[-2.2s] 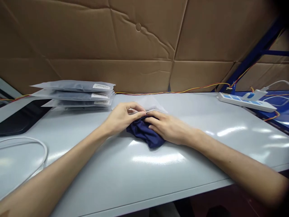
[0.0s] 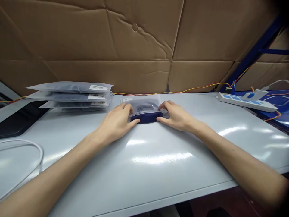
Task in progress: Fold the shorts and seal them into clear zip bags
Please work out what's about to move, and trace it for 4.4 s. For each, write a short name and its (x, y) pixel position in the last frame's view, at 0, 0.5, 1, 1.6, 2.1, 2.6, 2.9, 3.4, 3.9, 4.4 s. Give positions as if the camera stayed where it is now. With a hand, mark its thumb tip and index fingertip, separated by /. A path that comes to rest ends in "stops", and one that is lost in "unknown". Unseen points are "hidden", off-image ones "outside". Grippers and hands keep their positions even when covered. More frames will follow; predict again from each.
navy blue shorts: (147, 113) (146, 110) (146, 108) (148, 108) (149, 108) (149, 105) (147, 106) (138, 127) (141, 124) (139, 123)
clear zip bag with barcode label: (144, 104) (144, 106) (144, 106) (146, 108) (148, 108) (148, 106) (146, 108) (134, 135) (135, 136) (133, 132)
left hand: (139, 119)/(132, 115) (138, 117)/(134, 115) (136, 117)/(138, 115) (137, 125)/(140, 122) (145, 125)/(144, 128) (144, 119)/(142, 125) (144, 120)/(142, 131) (147, 121)/(147, 120) (151, 136)/(149, 112) (151, 133)/(147, 112)
right hand: (159, 118)/(159, 111) (161, 113)/(160, 108) (163, 112)/(160, 108) (168, 109)/(163, 103) (146, 127)/(150, 127) (159, 113)/(158, 118) (168, 101)/(166, 105) (161, 110)/(158, 110) (167, 110)/(165, 107) (167, 110)/(166, 108)

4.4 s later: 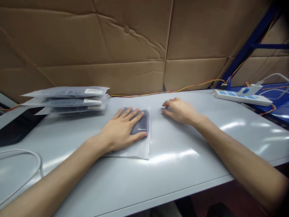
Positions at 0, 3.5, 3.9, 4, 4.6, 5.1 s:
stack of bagged shorts: (70, 101) (165, 92) (164, 91) (164, 91) (163, 92) (158, 95)
clear zip bag with barcode label: hidden hidden hidden hidden (166, 83) (159, 85)
navy blue shorts: hidden hidden hidden hidden (164, 83) (157, 85)
left hand: (147, 134)/(144, 113) (154, 83)/(151, 93) (157, 97)/(143, 89) (156, 99)/(141, 90) (147, 101)/(135, 92) (122, 112)/(121, 107)
right hand: (163, 111)/(163, 108) (174, 103)/(177, 100) (173, 101)/(174, 94) (173, 100)/(173, 93) (174, 95)/(178, 93) (178, 88)/(177, 86)

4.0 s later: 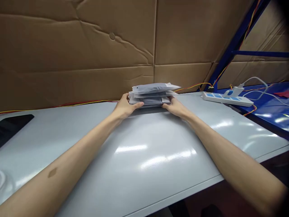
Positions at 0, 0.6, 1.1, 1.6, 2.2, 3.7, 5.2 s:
stack of bagged shorts: (152, 95) (151, 97) (147, 99) stops
clear zip bag with barcode label: hidden (153, 87) (143, 90) (113, 127) (111, 157) (122, 154) (107, 148)
navy blue shorts: hidden (153, 87) (145, 89) (117, 123) (121, 142) (127, 138) (112, 132)
left hand: (145, 103)/(131, 94) (135, 106)/(124, 97) (109, 118)/(110, 113) (111, 117)/(113, 112) (130, 156)/(132, 132) (141, 148)/(139, 128) (123, 133)/(120, 122)
right hand: (163, 104)/(163, 97) (163, 99)/(168, 96) (166, 93)/(165, 90) (120, 139)/(123, 132) (142, 119)/(144, 119) (143, 122)/(146, 127) (138, 153)/(144, 154)

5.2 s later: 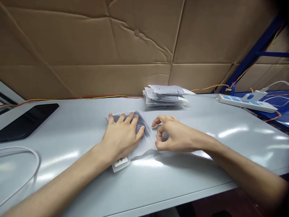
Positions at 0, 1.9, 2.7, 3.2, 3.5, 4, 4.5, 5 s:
clear zip bag with barcode label: (132, 139) (139, 144) (101, 138) (88, 135) (86, 135) stops
navy blue shorts: (131, 125) (164, 125) (164, 125) (165, 126) (165, 126) (171, 123) (167, 124) (156, 124)
left hand: (141, 128)/(137, 117) (152, 132)/(143, 114) (124, 112)/(117, 121) (117, 110)/(112, 115) (131, 117)/(129, 116) (147, 133)/(153, 125) (146, 126)/(143, 128) (149, 127)/(147, 125)
right hand: (158, 147)/(164, 148) (174, 119)/(179, 123) (156, 111)/(165, 116) unknown

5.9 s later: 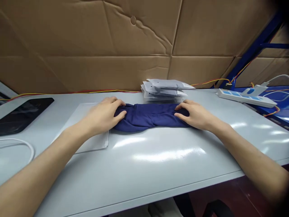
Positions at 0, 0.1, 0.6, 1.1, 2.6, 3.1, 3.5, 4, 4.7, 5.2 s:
navy blue shorts: (150, 116) (151, 117) (152, 117) (152, 117) (153, 149) (153, 149) (152, 147) (153, 146) (153, 143) (152, 143)
left hand: (124, 111)/(124, 107) (125, 116)/(125, 112) (122, 116)/(121, 116) (120, 115)/(114, 119) (139, 128)/(135, 123) (135, 126)/(133, 127) (129, 103)/(128, 104) (139, 123)/(136, 115) (140, 122)/(136, 112) (140, 123)/(137, 111)
right hand: (175, 114)/(174, 112) (176, 113)/(175, 111) (180, 113)/(178, 113) (182, 109)/(183, 111) (178, 125)/(179, 122) (183, 122)/(182, 122) (186, 101)/(184, 101) (181, 106)/(177, 106) (176, 114)/(173, 112) (177, 111)/(175, 112)

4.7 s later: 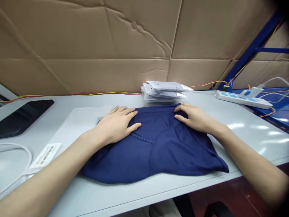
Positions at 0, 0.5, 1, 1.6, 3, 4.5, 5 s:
navy blue shorts: (153, 144) (153, 144) (152, 146) (153, 152) (150, 129) (149, 127) (147, 121)
left hand: (140, 124)/(137, 113) (140, 124)/(137, 113) (140, 124)/(137, 116) (134, 115)/(134, 114) (139, 122)/(137, 115) (105, 144)/(107, 142) (114, 117)/(111, 111)
right hand: (176, 116)/(173, 113) (177, 112)/(175, 113) (178, 112)/(176, 115) (179, 110)/(176, 109) (180, 112)/(177, 113) (201, 129)/(200, 128) (183, 111)/(182, 107)

